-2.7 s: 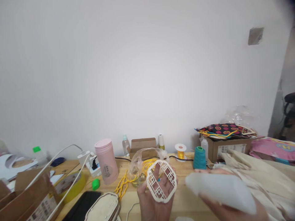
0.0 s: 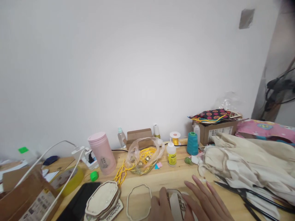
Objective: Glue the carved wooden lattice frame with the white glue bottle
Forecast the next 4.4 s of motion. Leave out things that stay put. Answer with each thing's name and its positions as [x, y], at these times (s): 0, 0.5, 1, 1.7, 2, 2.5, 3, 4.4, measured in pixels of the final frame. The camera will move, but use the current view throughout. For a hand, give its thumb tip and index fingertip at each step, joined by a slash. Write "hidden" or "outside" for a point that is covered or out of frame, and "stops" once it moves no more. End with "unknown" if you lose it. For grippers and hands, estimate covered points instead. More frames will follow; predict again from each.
carved wooden lattice frame: [177, 207] [185, 210] [186, 205] [185, 211] stops
right hand: [195, 209]/[182, 194] [195, 210]/[187, 193] [199, 217]/[192, 187] outside/[190, 192] [200, 220]/[190, 193] outside/[189, 194] outside/[189, 195] outside/[189, 194]

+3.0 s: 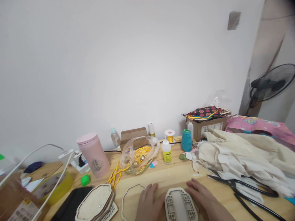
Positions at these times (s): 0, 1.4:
right hand: outside/[184, 191] [195, 219]/[184, 189]

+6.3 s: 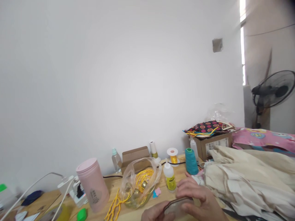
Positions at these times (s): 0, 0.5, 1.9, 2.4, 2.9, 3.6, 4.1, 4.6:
carved wooden lattice frame: [178, 206] [170, 203] [164, 213] [164, 212] [166, 213] outside [170, 213] [167, 211]
white fabric cutout: [178, 209] [170, 204] [164, 213] [164, 212] [166, 213] outside [171, 213] [167, 211]
right hand: [182, 210]/[176, 204] [178, 199]/[175, 200] outside/[167, 218] outside/[167, 216] outside/[168, 218] [176, 214]/[177, 211] [176, 217]/[171, 210] outside

